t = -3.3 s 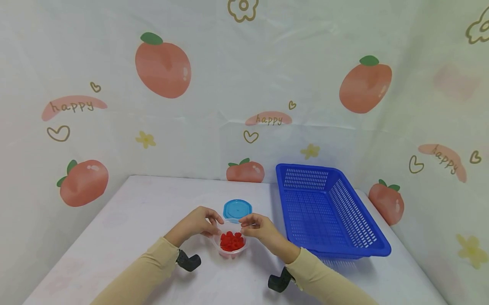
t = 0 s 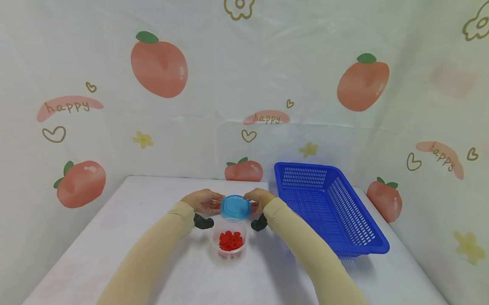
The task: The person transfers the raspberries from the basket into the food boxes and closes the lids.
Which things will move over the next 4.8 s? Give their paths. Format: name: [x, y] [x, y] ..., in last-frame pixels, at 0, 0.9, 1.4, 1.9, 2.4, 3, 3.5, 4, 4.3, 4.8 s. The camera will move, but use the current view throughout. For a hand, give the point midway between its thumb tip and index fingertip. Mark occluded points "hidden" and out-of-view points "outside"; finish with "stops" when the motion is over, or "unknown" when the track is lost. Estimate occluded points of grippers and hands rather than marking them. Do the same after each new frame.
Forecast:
round translucent blue lid: [236, 207] [237, 192] [238, 189] [235, 193] [234, 200] [233, 207] [232, 218] [231, 229] [231, 232] [230, 234]
left hand: [221, 200] [221, 189] [221, 188] [217, 195] [217, 200] [216, 202] [216, 212] [215, 223] [216, 225] [215, 227]
right hand: [244, 201] [246, 192] [250, 189] [248, 193] [247, 200] [246, 203] [244, 216] [243, 229] [242, 231] [241, 233]

